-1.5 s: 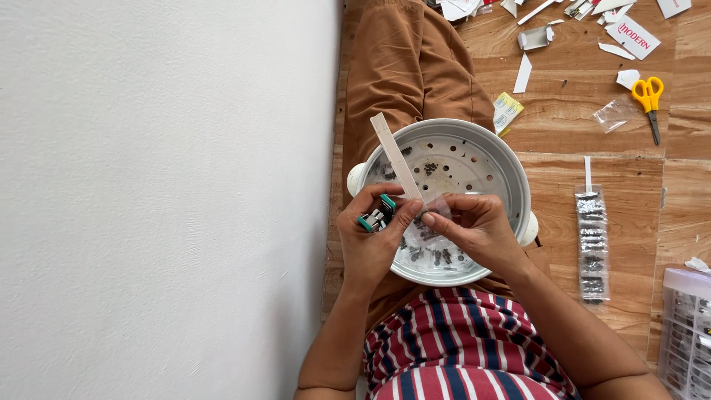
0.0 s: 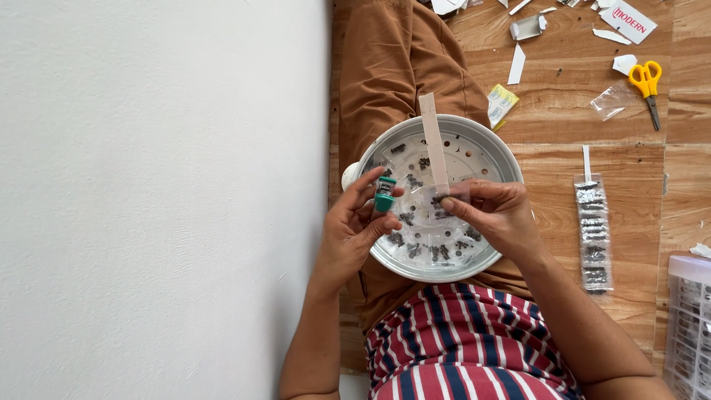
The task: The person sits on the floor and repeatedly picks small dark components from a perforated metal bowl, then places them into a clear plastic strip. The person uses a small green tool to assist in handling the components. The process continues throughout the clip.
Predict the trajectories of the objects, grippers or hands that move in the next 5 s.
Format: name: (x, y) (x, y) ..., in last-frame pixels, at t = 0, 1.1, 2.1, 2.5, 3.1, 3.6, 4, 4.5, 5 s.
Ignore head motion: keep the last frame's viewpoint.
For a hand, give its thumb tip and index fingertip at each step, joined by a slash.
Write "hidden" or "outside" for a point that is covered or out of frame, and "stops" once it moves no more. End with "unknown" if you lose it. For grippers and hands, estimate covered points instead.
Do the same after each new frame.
small green stapler: (384, 194) (393, 227) (372, 227) (378, 215) (393, 206) (382, 206) stops
white card strip with attached clear sachets: (440, 183) (399, 225) (415, 215) (413, 200) (421, 197) stops
small clear sachet of dark bits: hidden hidden (437, 214) (435, 198) (442, 222) (435, 215) stops
left hand: (397, 219)/(381, 172) (422, 243)/(410, 228) (415, 231)/(405, 228) (418, 205)/(410, 206) (437, 206)/(427, 211) (419, 199)/(413, 207) (418, 202)/(410, 209) (423, 203)/(412, 210) (425, 201)/(416, 206)
right hand: (439, 208)/(439, 195) (426, 262)/(421, 239) (429, 199)/(435, 204) (441, 191)/(439, 186) (435, 212)/(433, 206) (423, 222)/(420, 213) (423, 226)/(420, 214) (424, 226)/(421, 217) (429, 224)/(424, 213)

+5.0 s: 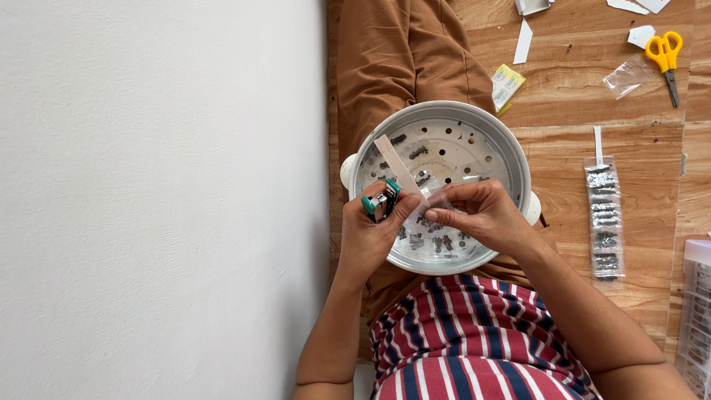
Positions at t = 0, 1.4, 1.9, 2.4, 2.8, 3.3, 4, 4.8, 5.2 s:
small green stapler: (380, 201) (407, 222) (360, 207) (385, 210) (390, 209) (376, 201) (378, 201) (390, 209) (380, 199)
white card strip with attached clear sachets: (414, 193) (419, 210) (438, 154) (428, 157) (424, 161) stops
small clear sachet of dark bits: (434, 209) (447, 217) hidden hidden hidden hidden hidden hidden hidden
left hand: (420, 196)/(411, 201) (418, 226)/(416, 216) (404, 226)/(395, 192) (436, 213)/(424, 197) (441, 201)/(427, 190) (425, 199)/(412, 168) (421, 201)/(409, 170) (434, 208)/(421, 170) (421, 198)/(407, 167)
right hand: (425, 218)/(420, 207) (429, 227)/(424, 204) (433, 176)/(437, 169) (476, 117)/(426, 136) (445, 200)/(432, 161) (434, 201)/(430, 171) (434, 215)/(426, 179) (441, 194)/(434, 171) (443, 204)/(434, 180)

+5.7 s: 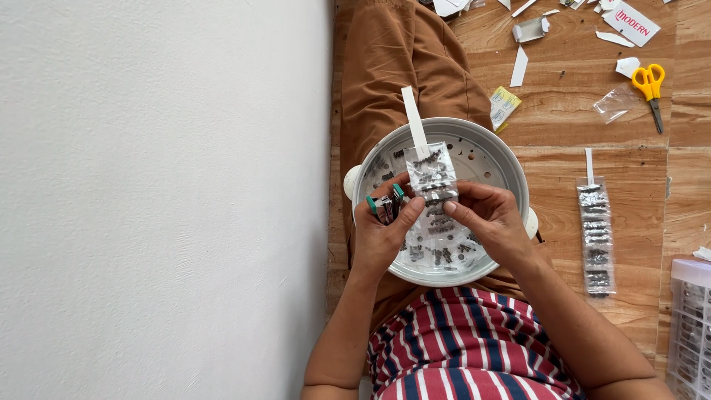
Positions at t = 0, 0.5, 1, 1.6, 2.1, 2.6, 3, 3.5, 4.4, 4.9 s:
small green stapler: (386, 204) (394, 209) (362, 210) (346, 232) (365, 213) (381, 207) (379, 200) (384, 202) (414, 211) (420, 229)
white card strip with attached clear sachets: (430, 172) (437, 181) (398, 212) (393, 222) (405, 203) (413, 199) (415, 192) (413, 192) (425, 196) (436, 219)
small clear sachet of dark bits: hidden hidden (421, 164) (412, 166) (425, 193) (431, 183) (426, 208) (430, 205) (452, 209) (464, 224)
left hand: (421, 201)/(411, 174) (432, 207)/(420, 181) (408, 206)/(400, 203) (391, 229)/(384, 231) (413, 213)/(405, 213) (415, 195)/(410, 194) (422, 192)/(410, 191) (417, 193)/(409, 202) (427, 223)/(424, 195) (432, 236)/(430, 223)
right hand: (442, 207)/(438, 191) (449, 196)/(441, 184) (426, 247)/(415, 232) (423, 157)/(422, 155) (421, 193)/(425, 185) (446, 182)/(445, 175) (431, 205)/(429, 198) (422, 215)/(419, 208) (433, 210)/(431, 207) (439, 239)/(438, 209)

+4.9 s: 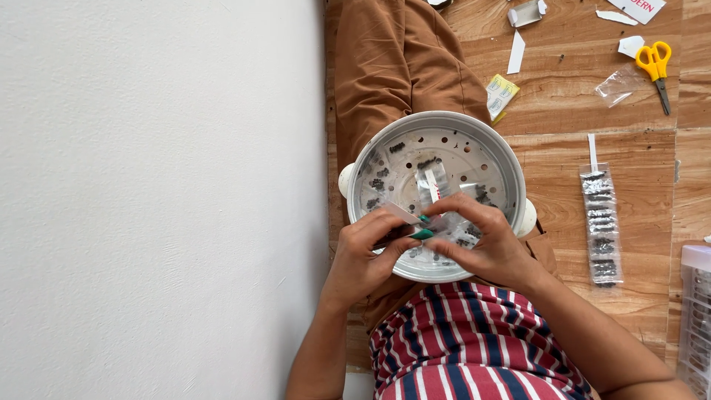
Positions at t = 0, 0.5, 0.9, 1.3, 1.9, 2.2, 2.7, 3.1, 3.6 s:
small green stapler: (404, 231) (348, 282) (334, 272) (332, 252) (363, 216) (374, 215) (379, 220) stops
white card strip with attached clear sachets: (422, 220) (387, 253) (368, 244) (369, 233) (396, 203) (409, 201) (407, 206) (405, 204) (409, 199)
small clear sachet of dark bits: hidden hidden hidden (419, 193) (456, 211) (431, 221) (428, 221) (424, 219) (427, 211)
left hand: (417, 237)/(414, 224) (384, 275)/(381, 268) (363, 265)/(363, 258) (366, 245)/(363, 246) (395, 204)/(388, 218) (418, 212)/(409, 220) (413, 205)/(402, 225) (413, 209)/(400, 225) (399, 236)/(391, 187)
right hand: (426, 239)/(424, 209) (392, 180)/(393, 165) (399, 157)/(387, 149) (431, 175)/(424, 170) (468, 203)/(467, 197) (429, 210)/(428, 202) (417, 240)/(417, 222) (412, 231)/(411, 221) (419, 223)/(415, 209)

